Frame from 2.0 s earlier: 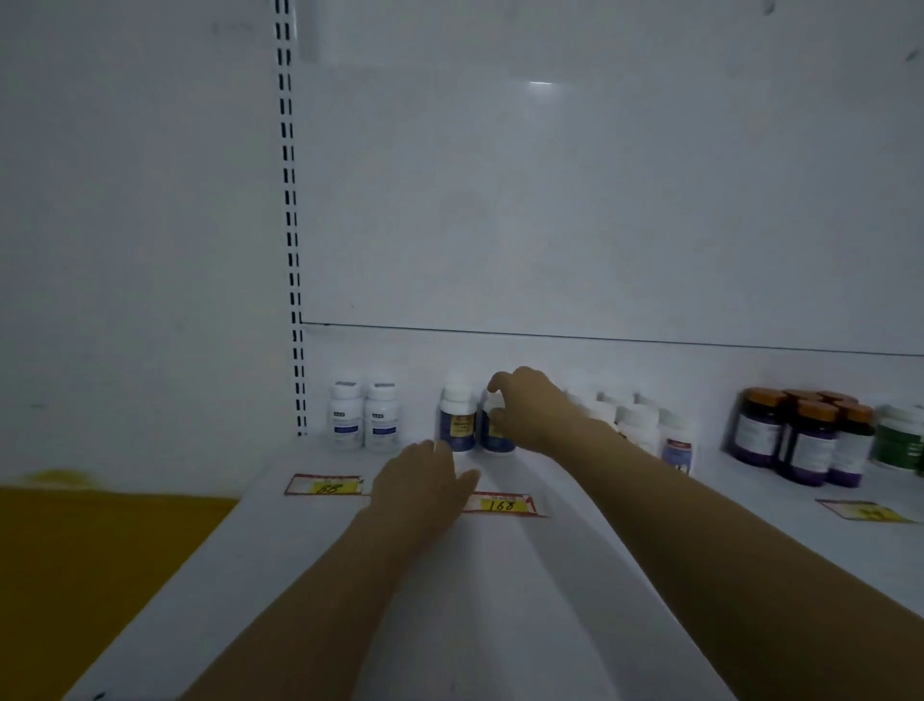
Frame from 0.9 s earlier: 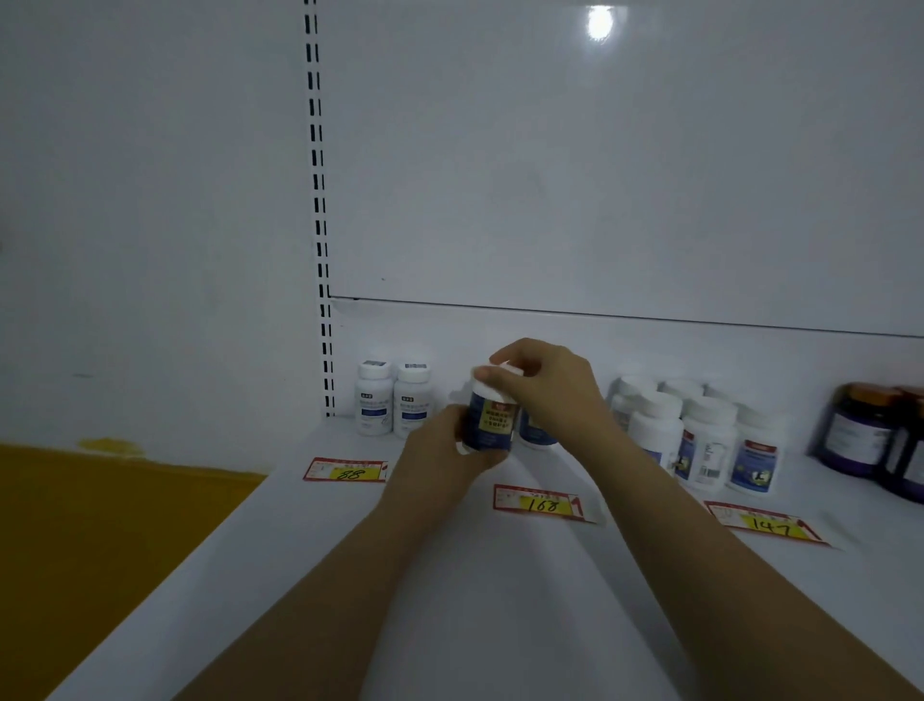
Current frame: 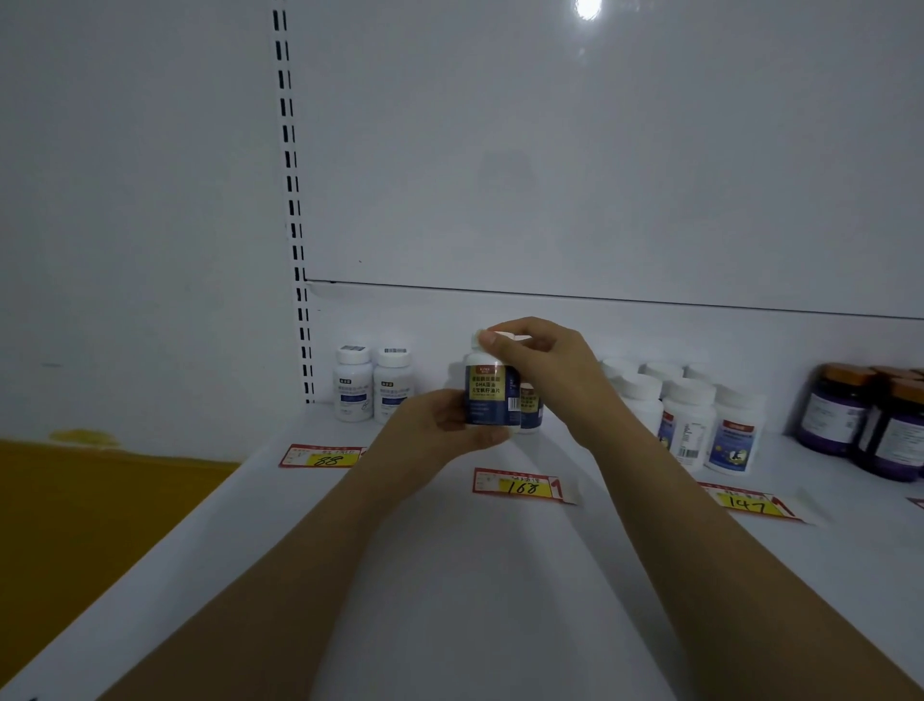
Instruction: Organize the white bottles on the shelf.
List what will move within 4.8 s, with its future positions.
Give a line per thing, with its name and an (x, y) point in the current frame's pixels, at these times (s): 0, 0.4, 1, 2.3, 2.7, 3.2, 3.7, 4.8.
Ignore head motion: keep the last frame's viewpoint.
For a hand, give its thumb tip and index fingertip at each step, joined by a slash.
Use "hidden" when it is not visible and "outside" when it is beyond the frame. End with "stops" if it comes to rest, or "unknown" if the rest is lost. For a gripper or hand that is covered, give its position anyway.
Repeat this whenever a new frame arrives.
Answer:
white bottle with navy and gold label: (492, 382) (472, 385) (475, 382) (480, 385) (485, 385) (452, 376) (463, 364) (474, 400)
left hand: (506, 426)/(501, 396) (503, 428)/(473, 391) (505, 427)/(474, 391) (499, 430)/(478, 393) (499, 431)/(481, 393) (458, 416)/(443, 364) (487, 403)/(475, 379) (497, 452)/(469, 411)
right hand: (480, 329)/(481, 334) (474, 326)/(469, 328) (482, 329)/(472, 315) (482, 332)/(475, 321) (483, 332)/(476, 323) (434, 392)/(444, 337) (453, 330)/(459, 306) (474, 361)/(469, 341)

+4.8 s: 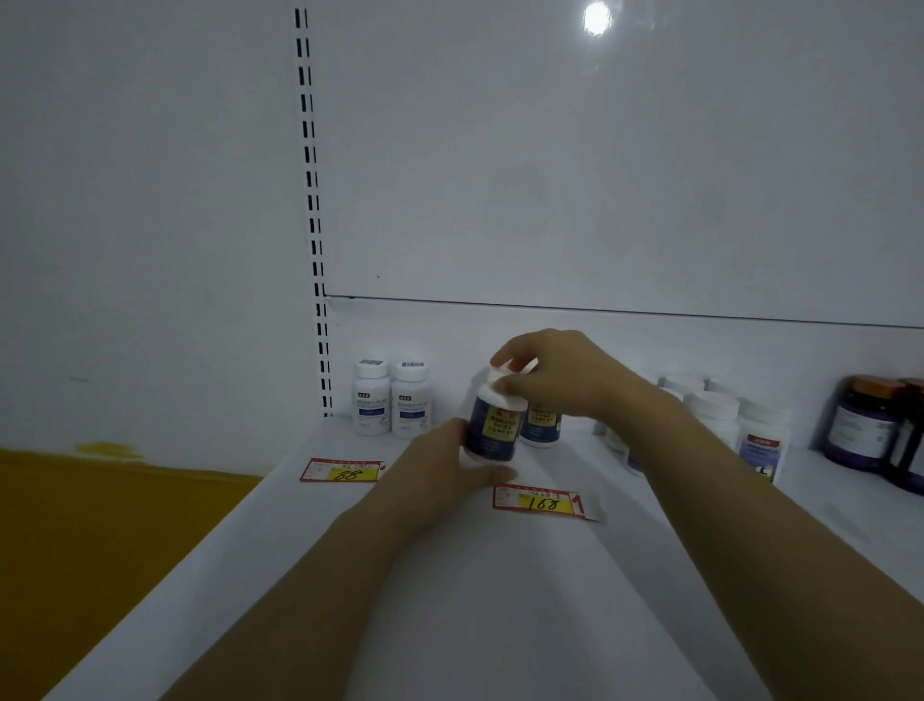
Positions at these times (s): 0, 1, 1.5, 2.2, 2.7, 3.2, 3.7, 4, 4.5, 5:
white bottle with navy and gold label: (497, 416) (495, 396) stops
white bottle with navy and gold label: (543, 416) (542, 407) (535, 396) (515, 413) (520, 401) (519, 395) (512, 392) (523, 394) (521, 401) (470, 392)
left hand: (517, 467)/(488, 426) (551, 523)/(492, 444) (548, 478)/(515, 413) (544, 473)/(519, 428) (547, 458)/(539, 425) (542, 451)/(524, 416) (541, 443)/(514, 404) (541, 441)/(527, 403) (537, 456)/(530, 414) (486, 421)/(471, 365)
right hand: (493, 376)/(488, 356) (527, 374)/(524, 351) (532, 351)/(522, 343) (527, 360)/(509, 359) (530, 354)/(515, 347) (536, 350)/(516, 337) (539, 348)/(517, 336) (543, 352)/(525, 333) (533, 358)/(518, 352) (468, 416)/(474, 354)

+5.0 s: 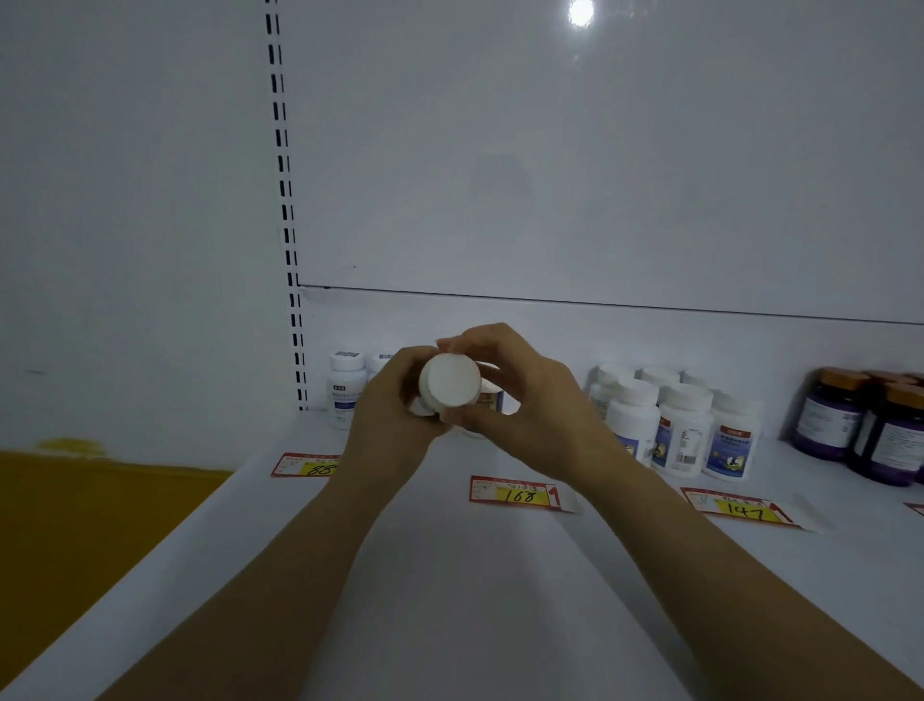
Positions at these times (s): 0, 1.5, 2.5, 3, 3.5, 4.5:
white bottle with navy and gold label: (446, 384) (485, 395) (515, 397) stops
white bottle with blue picture label: (632, 421) (632, 421) (632, 421) (632, 421) (661, 415) (744, 409)
left hand: (463, 414)/(447, 357) (503, 456)/(480, 397) (523, 512)/(466, 438) (686, 520)/(588, 431) (747, 515)/(629, 452) (746, 463)/(710, 419)
right hand: (443, 409)/(449, 345) (488, 361)/(502, 337) (532, 379)/(537, 340) (647, 363)/(632, 351) (640, 384)/(619, 361) (732, 361)/(708, 340)

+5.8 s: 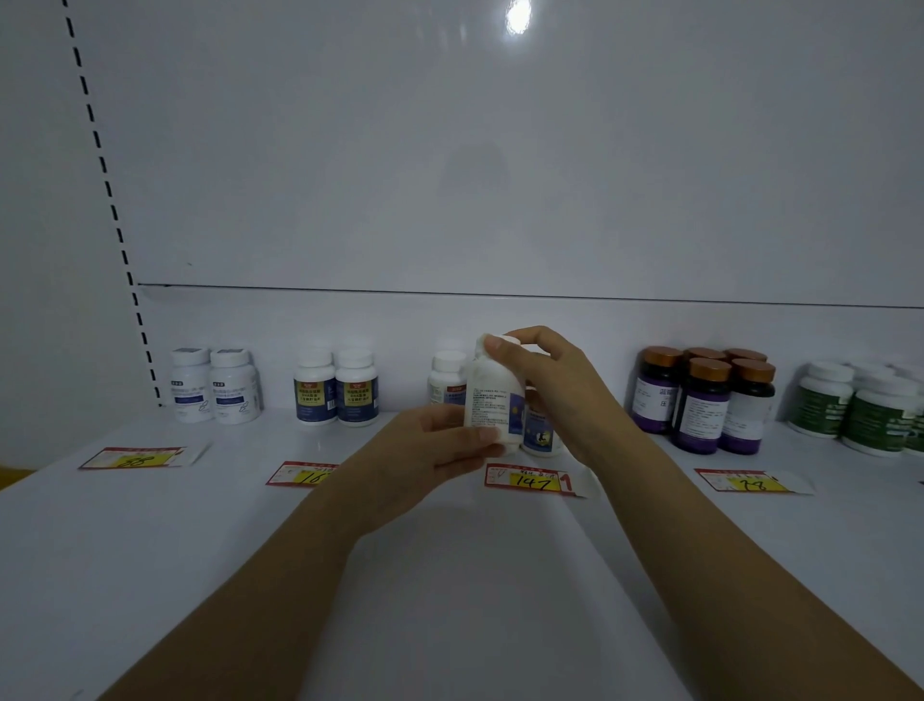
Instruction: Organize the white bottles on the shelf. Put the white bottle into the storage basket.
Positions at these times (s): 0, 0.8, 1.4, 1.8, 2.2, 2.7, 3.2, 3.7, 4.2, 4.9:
white bottle with blue picture label: (495, 396) (483, 400) (492, 365) (474, 375) (200, 367) outside outside outside outside outside
left hand: (496, 431)/(502, 413) (487, 441)/(486, 412) (452, 444)/(409, 424) (420, 456)/(382, 436) (185, 465)/(152, 434) outside outside outside outside outside
right hand: (491, 332)/(494, 340) (483, 346)/(477, 335) (464, 334)/(480, 314) (449, 338)/(464, 321) (167, 315)/(189, 287) outside outside outside outside outside

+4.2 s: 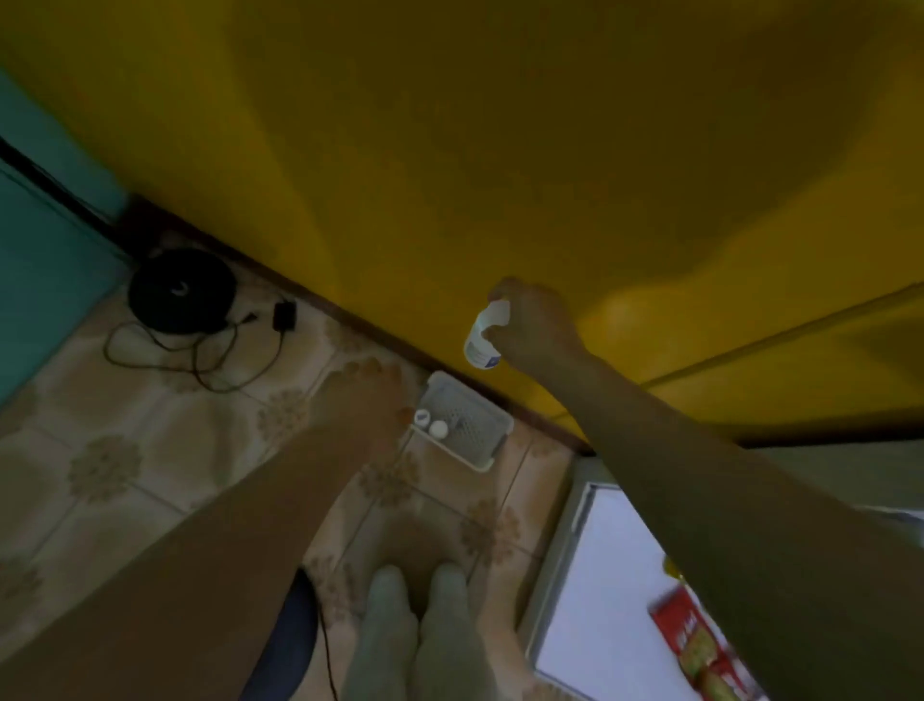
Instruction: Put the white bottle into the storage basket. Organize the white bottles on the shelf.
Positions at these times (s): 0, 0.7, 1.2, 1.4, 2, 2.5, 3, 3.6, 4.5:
white bottle with blue picture label: (488, 337) (454, 436) (451, 440) (451, 443) (451, 443) hidden hidden hidden hidden
left hand: (416, 389)/(395, 364) (419, 470)/(408, 459) (417, 472)/(408, 459) (414, 465)/(404, 454) (437, 343)/(407, 311) unknown
right hand: (495, 324)/(492, 295) (457, 435)/(461, 420) (452, 444)/(457, 422) (448, 432)/(453, 406) (513, 253)/(516, 192) unknown

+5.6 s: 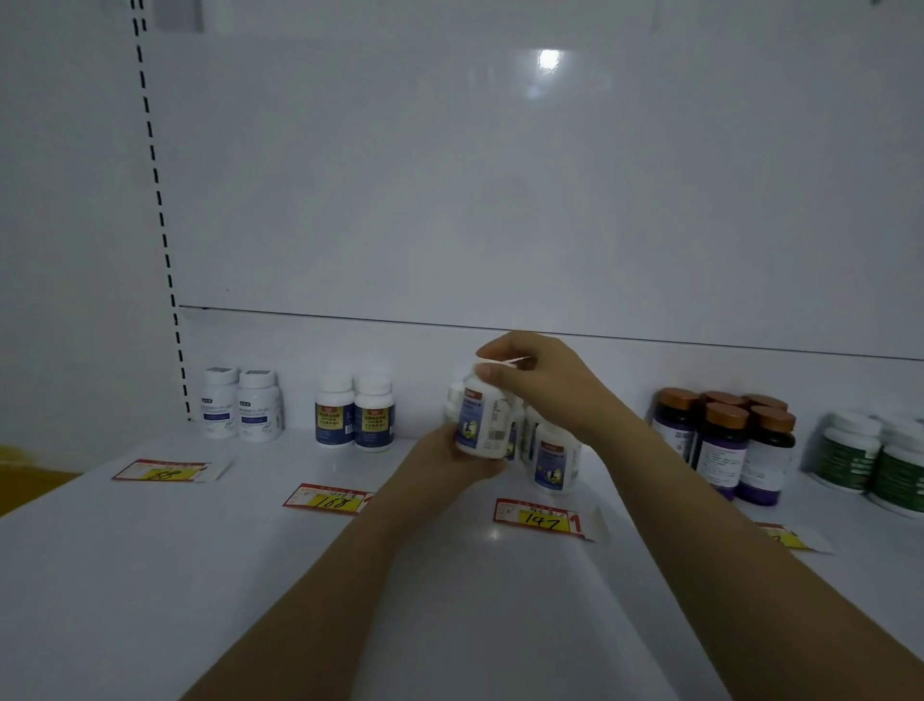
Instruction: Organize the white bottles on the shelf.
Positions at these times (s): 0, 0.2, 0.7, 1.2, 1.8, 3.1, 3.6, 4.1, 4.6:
white bottle with blue picture label: (487, 411) (488, 414) (491, 419) (494, 413) (496, 417) (492, 409) (466, 406) (468, 398) (484, 445)
left hand: (509, 460)/(503, 427) (515, 472)/(511, 431) (521, 475)/(512, 432) (519, 465)/(502, 421) (522, 465)/(499, 418) (514, 462)/(508, 430) (488, 452)/(478, 408) (487, 447)/(472, 385) (488, 410)/(505, 451)
right hand: (477, 359)/(475, 351) (492, 367)/(479, 361) (503, 375)/(485, 367) (500, 354)/(497, 368) (497, 358)/(504, 364) (509, 362)/(495, 357) (459, 411)/(460, 370) (463, 403)/(466, 353) (483, 391)/(476, 420)

